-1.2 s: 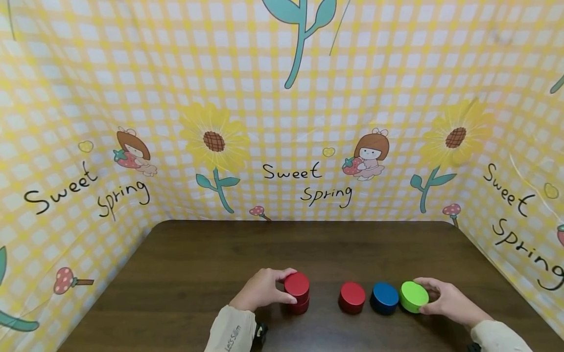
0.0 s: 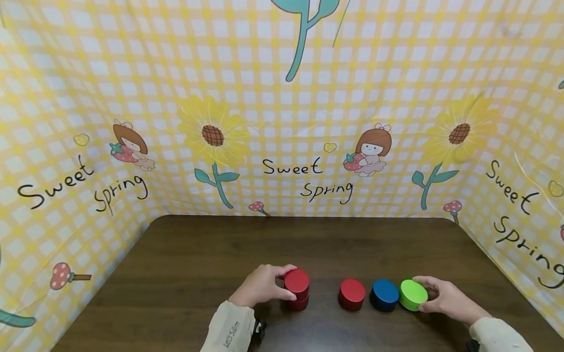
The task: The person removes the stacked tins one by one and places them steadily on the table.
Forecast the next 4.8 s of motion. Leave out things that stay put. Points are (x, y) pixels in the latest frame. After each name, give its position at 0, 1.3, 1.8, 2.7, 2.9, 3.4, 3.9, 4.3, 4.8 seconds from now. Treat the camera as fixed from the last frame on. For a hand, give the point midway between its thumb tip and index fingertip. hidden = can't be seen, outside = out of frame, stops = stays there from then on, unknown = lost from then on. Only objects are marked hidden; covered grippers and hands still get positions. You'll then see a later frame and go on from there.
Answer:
red round tin: (297, 284) (297, 284) (297, 284) (298, 282) (300, 282) (305, 280) (317, 276) (330, 274) (343, 275)
left hand: (289, 280) (286, 282) (286, 292) (289, 294) (291, 294) (290, 295) (293, 289) stops
right hand: (403, 291) (353, 258) (311, 266) (286, 278) (289, 278) (294, 276) (305, 272) (319, 269) (331, 272)

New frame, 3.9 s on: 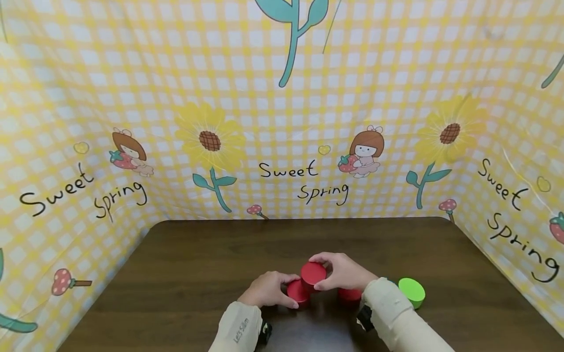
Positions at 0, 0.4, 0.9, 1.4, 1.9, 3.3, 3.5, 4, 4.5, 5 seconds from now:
red round tin: (314, 276) (327, 274) (340, 275) (359, 276) (384, 278) (419, 279) (425, 279) (436, 282) (444, 281) (447, 282)
right hand: (302, 272) (315, 269) (327, 271) (347, 272) (369, 275) (405, 277) (409, 276) (421, 279) (429, 278) (432, 277)

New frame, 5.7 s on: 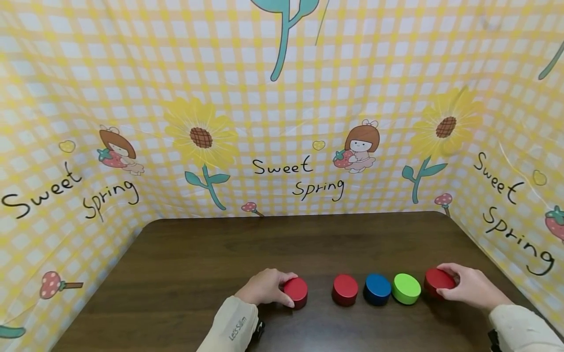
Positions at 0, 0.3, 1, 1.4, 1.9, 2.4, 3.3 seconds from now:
red round tin: (296, 292) (296, 293) (297, 293) (297, 292) (303, 288) (312, 285) (312, 289)
left hand: (287, 289) (286, 290) (287, 290) (287, 290) (296, 286) (303, 283) (305, 285)

